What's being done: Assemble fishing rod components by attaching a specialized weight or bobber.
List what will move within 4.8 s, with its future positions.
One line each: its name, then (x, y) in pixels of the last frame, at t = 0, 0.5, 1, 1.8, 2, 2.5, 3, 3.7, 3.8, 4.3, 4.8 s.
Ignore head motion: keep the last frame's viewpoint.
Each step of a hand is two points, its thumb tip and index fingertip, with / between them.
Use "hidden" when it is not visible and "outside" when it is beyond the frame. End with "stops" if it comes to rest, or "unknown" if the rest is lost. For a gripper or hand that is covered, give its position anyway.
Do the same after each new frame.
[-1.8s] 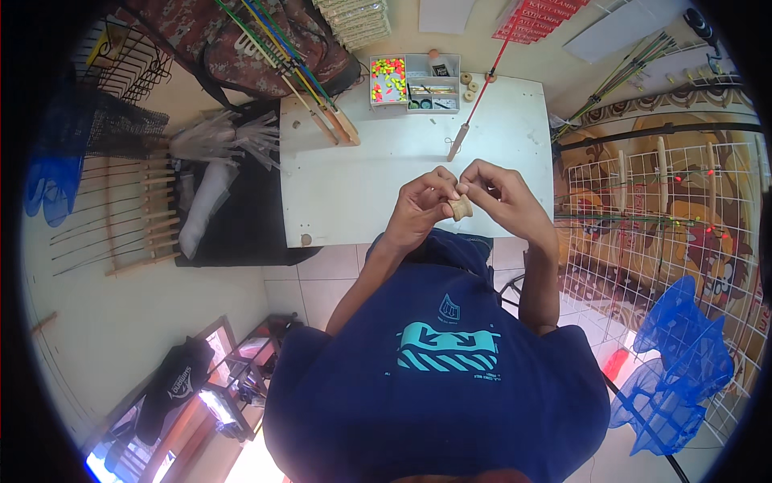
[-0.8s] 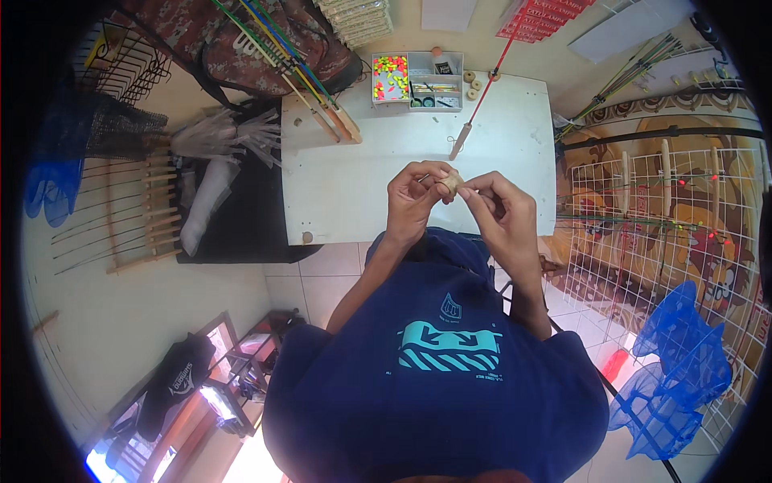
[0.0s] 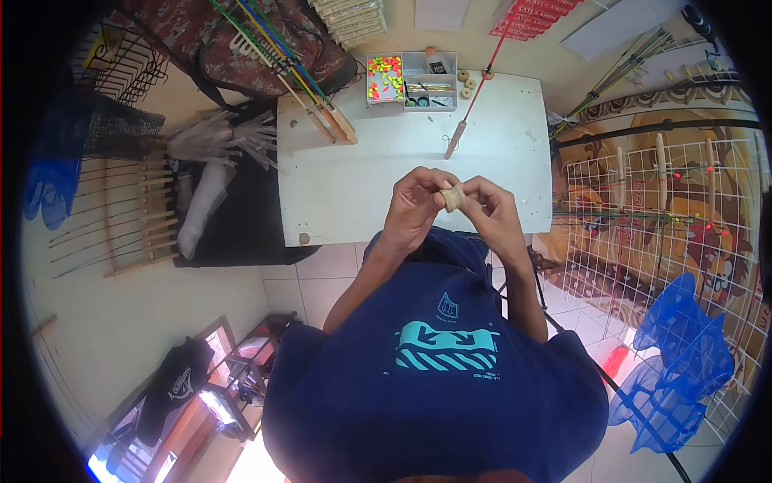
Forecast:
left hand: (436, 197)/(442, 185) (446, 202)/(452, 193) (452, 199)/(452, 190) (431, 184)/(433, 175) (432, 188)/(436, 179) (441, 200)/(447, 194) (443, 206)/(449, 198) (447, 212)/(448, 199) (449, 214)/(449, 199) (452, 208)/(452, 193) (453, 205)/(450, 190)
right hand: (456, 198)/(454, 198) (464, 189)/(464, 183) (464, 187)/(469, 180) (452, 206)/(452, 206) (453, 204)/(451, 206) (466, 198)/(467, 192) stops

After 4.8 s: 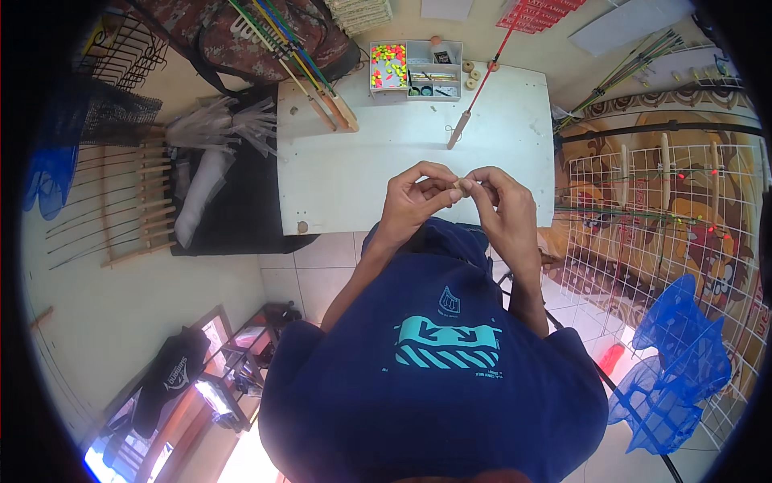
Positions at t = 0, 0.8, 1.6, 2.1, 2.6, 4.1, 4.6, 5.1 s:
small wooden spool: (462, 188) (456, 181) (469, 197) (466, 200) (464, 198) (458, 184) (467, 205) (460, 192)
left hand: (456, 196)/(453, 181) (446, 185)/(444, 171) (457, 204)/(465, 185) (457, 206)/(458, 173) (458, 202)/(449, 167) (448, 189)/(434, 167) (457, 209)/(449, 175) (452, 196)/(436, 164)
right hand: (470, 185)/(472, 184) (460, 207)/(460, 206) (471, 197)/(468, 196) (474, 186)/(478, 183) (471, 188)/(473, 183) (473, 212)/(468, 207) (479, 191)/(480, 190) (474, 196)/(474, 191)

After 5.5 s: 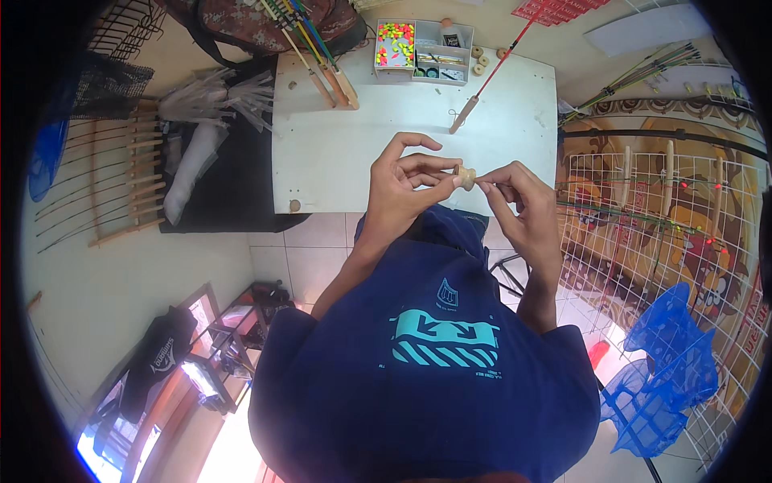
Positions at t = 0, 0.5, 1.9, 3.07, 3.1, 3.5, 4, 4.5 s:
left hand: (455, 181)/(438, 148) (455, 181)/(436, 149) (464, 195)/(446, 160) (460, 186)/(438, 154) (460, 185)/(438, 154) (458, 183)/(447, 153) (459, 186)/(468, 169) (456, 190)/(463, 172)
right hand: (486, 189)/(488, 184) (483, 194)/(485, 187) (487, 176)/(488, 177) (474, 203)/(475, 196) (474, 205)/(474, 197) (467, 211)/(468, 206) (465, 213)/(467, 205) (467, 206)/(465, 210)

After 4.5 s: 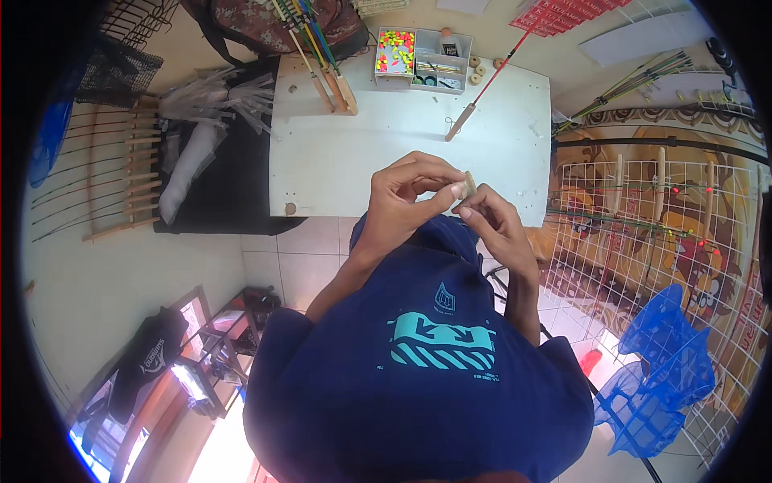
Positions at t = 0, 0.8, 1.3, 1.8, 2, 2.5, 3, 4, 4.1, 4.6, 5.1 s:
small wooden spool: (466, 187) (464, 194) (464, 184) (463, 179) (465, 179) (464, 180) (459, 175) (478, 209) (477, 207) (466, 187) (470, 204)
left hand: (452, 192)/(460, 174) (454, 202)/(462, 189) (456, 192)/(462, 176) (455, 189)/(460, 171) (455, 190)/(461, 172) (455, 192)/(459, 171) (451, 190)/(452, 163) (460, 220)/(473, 199) (461, 219)/(474, 198) (455, 195)/(462, 173) (454, 208)/(465, 187)
right hand: (463, 209)/(461, 213) (471, 184)/(474, 184) (474, 184)/(476, 184) (474, 190)/(473, 184) (476, 194)/(473, 185) (477, 199)/(475, 189) (468, 208)/(466, 200) (484, 183)/(481, 188) (487, 182)/(487, 186) (479, 213)/(480, 214) (466, 211)/(462, 219)

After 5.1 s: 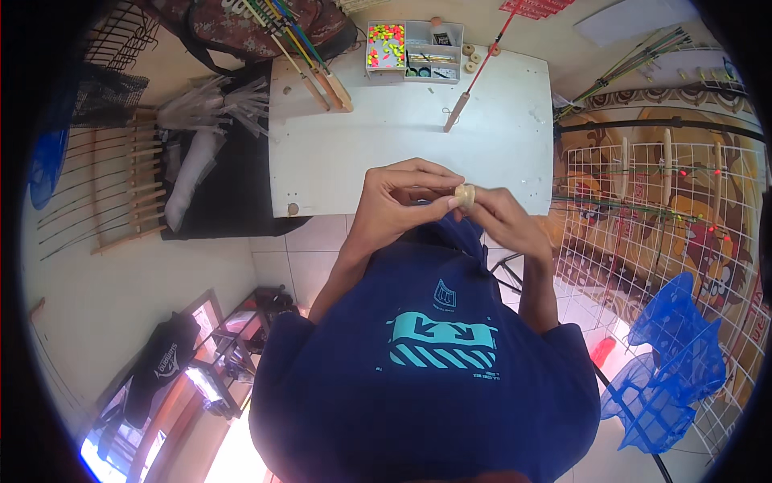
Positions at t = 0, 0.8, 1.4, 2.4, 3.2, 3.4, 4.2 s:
small wooden spool: (464, 197) (465, 205) (451, 192) (440, 185) (441, 193) (438, 210) (402, 189)
left hand: (448, 202)/(458, 180) (450, 207)/(460, 182) (438, 193)/(445, 172) (430, 190)/(436, 171) (428, 196)/(436, 176) (427, 210)/(437, 191) (384, 189)/(396, 166)
right hand: (462, 203)/(459, 212) (467, 207)/(461, 214) (449, 200)/(444, 206) (460, 204)/(459, 210) (440, 216)/(439, 218) (452, 192)/(453, 193) (441, 202)/(439, 212)

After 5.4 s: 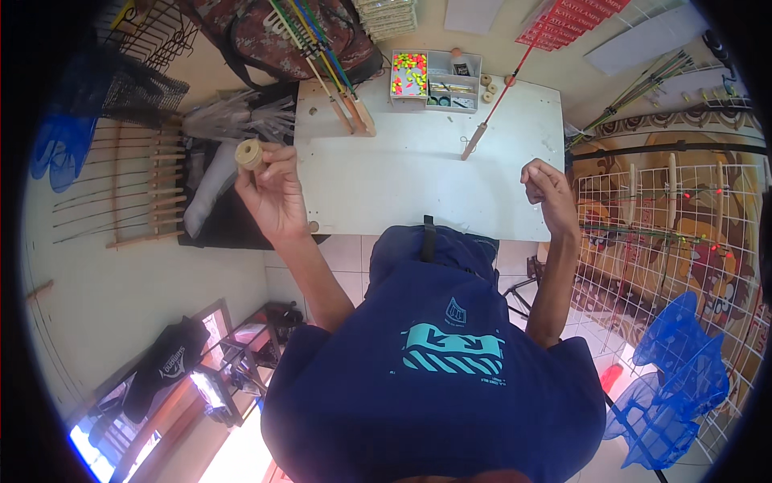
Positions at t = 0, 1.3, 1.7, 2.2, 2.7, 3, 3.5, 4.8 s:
small wooden spool: (250, 155) (404, 148) (420, 153) (434, 160) (424, 157) (410, 145) (405, 135) (419, 142)
left hand: (237, 173)/(243, 148) (391, 159)/(353, 129) (411, 168)/(376, 139) (424, 175)/(393, 146) (415, 170)/(384, 145) (399, 158)/(368, 136) (395, 148)/(365, 132) (400, 141)/(410, 123)
right hand: (532, 168)/(525, 184) (410, 175)/(405, 106) (418, 183)/(413, 152) (437, 187)/(438, 168) (425, 207)/(417, 200) (465, 210)/(460, 223) (472, 207)/(468, 223) (473, 211)/(475, 179)

